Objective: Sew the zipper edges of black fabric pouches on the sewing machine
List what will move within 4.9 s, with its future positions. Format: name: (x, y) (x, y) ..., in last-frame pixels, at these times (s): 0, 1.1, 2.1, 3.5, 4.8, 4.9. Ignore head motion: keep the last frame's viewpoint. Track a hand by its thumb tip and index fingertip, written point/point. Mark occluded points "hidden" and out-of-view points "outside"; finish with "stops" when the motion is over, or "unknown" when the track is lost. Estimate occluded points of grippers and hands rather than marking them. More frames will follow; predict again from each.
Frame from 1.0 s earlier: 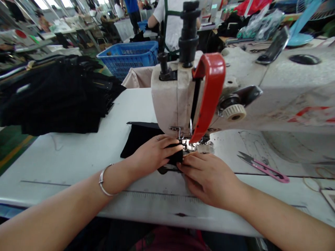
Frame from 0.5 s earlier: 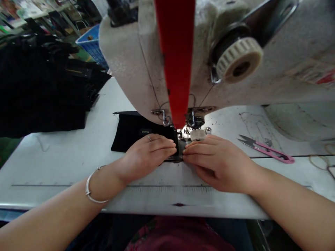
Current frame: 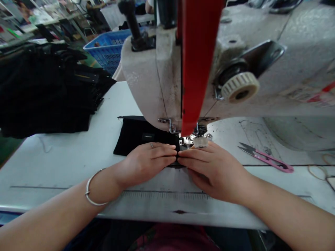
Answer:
black zippered fabric pouch: (147, 137) (139, 123) (153, 180) (164, 163) (159, 168) (160, 168)
left hand: (169, 163)/(177, 160) (170, 137)/(175, 137) (162, 153)/(174, 144) (140, 160)/(147, 156) (169, 218)/(179, 212) (170, 223)/(181, 215)
right hand: (191, 170)/(178, 163) (186, 158)/(180, 148) (183, 166)/(173, 153) (192, 155)/(174, 148) (194, 225)/(185, 222) (195, 222)/(185, 216)

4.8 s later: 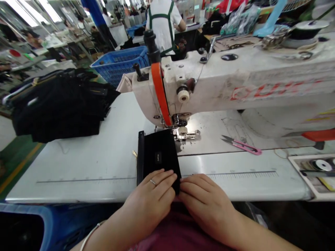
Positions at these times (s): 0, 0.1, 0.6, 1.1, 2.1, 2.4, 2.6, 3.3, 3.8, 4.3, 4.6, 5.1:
black zippered fabric pouch: (159, 159) (159, 159) (156, 156) (156, 150) (157, 151) (156, 151) (156, 151) (156, 150) (156, 143) (155, 134) (152, 128) (147, 120)
left hand: (167, 197)/(176, 193) (168, 200)/(177, 195) (171, 161)/(177, 148) (167, 188)/(176, 182) (165, 182)/(173, 179) (166, 188)/(174, 183) (165, 189)/(174, 183) (170, 183)/(176, 173) (169, 170)/(176, 159) (166, 164)/(173, 159) (167, 153)/(173, 150) (168, 137)/(171, 138)
right hand: (186, 198)/(179, 198) (187, 196)/(180, 193) (178, 198)/(169, 190) (185, 193)/(175, 187) (184, 194)/(176, 187) (184, 196)/(177, 189) (184, 196)/(177, 190) (186, 196)/(173, 185) (183, 185)/(172, 179) (181, 165)/(174, 163) (180, 156)/(173, 151) (179, 149)/(175, 142)

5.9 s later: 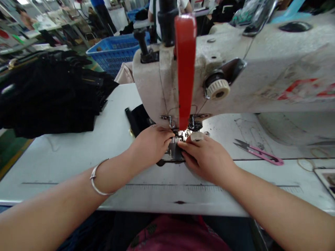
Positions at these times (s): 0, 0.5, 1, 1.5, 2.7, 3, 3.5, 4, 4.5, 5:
black zippered fabric pouch: (142, 122) (151, 162) (152, 163) (148, 153) (146, 133) (145, 119) (143, 130) (142, 130) (137, 132) (140, 130)
left hand: (170, 138)/(174, 139) (169, 151)/(174, 141) (167, 158)/(180, 150) (175, 172)/(180, 157) (174, 151)/(179, 141) (164, 140)/(171, 138) (173, 144)/(175, 142) (174, 144)/(175, 140) (171, 149)/(177, 145) (175, 146)/(177, 146)
right hand: (184, 153)/(179, 145) (185, 161)/(178, 148) (191, 161)/(180, 156) (194, 158)/(180, 151) (191, 152)/(181, 143) (194, 142)/(196, 142) (189, 147)/(187, 147) (184, 147)/(185, 147) (186, 149)/(187, 151) (185, 148)/(180, 148)

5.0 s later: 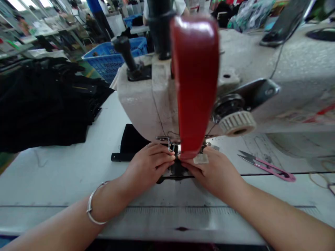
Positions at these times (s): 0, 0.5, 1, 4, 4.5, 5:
black zippered fabric pouch: hidden hidden hidden (21, 119) (134, 184) outside
left hand: (175, 160)/(176, 160) (177, 156)/(178, 157) (176, 150)/(177, 151) outside/(20, 158) (145, 192)/(140, 170) (130, 241)/(136, 203)
right hand: (185, 162)/(180, 161) (186, 160)/(181, 157) (186, 154)/(181, 150) unknown

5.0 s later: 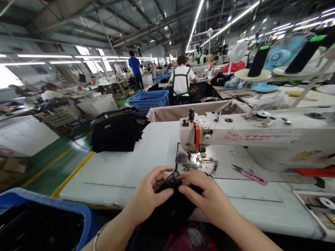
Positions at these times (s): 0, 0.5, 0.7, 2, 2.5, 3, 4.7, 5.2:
black zippered fabric pouch: (173, 202) (180, 205) (180, 207) (164, 185) (167, 182) (166, 183) (172, 169) (172, 168)
left hand: (171, 191)/(173, 177) (172, 185)/(172, 178) (173, 187)/(172, 177) (181, 171)/(184, 172) (185, 171)/(188, 171) (183, 161)/(187, 159) (185, 167)/(193, 164) (185, 168)/(193, 164)
right hand: (180, 190)/(182, 192) (188, 190)/(190, 199) (187, 189)/(191, 198) unknown

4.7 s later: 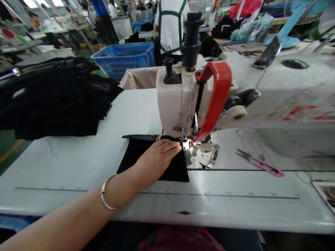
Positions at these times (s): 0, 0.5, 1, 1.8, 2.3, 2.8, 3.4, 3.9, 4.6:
black zippered fabric pouch: (153, 159) (153, 158) (154, 157) (154, 158) (153, 158) (153, 157) (151, 149) (152, 142) (152, 141)
metal swing-away seam guide: (210, 158) (210, 158) (210, 158) (205, 158) (207, 158) (204, 148) stops
left hand: (172, 155)/(183, 150) (172, 156)/(183, 151) (173, 155)/(182, 149) (172, 154)/(182, 148) (172, 155)/(182, 149) (178, 176)/(185, 163) (175, 165)/(185, 156) (176, 164)/(184, 160) (176, 163)/(182, 162)

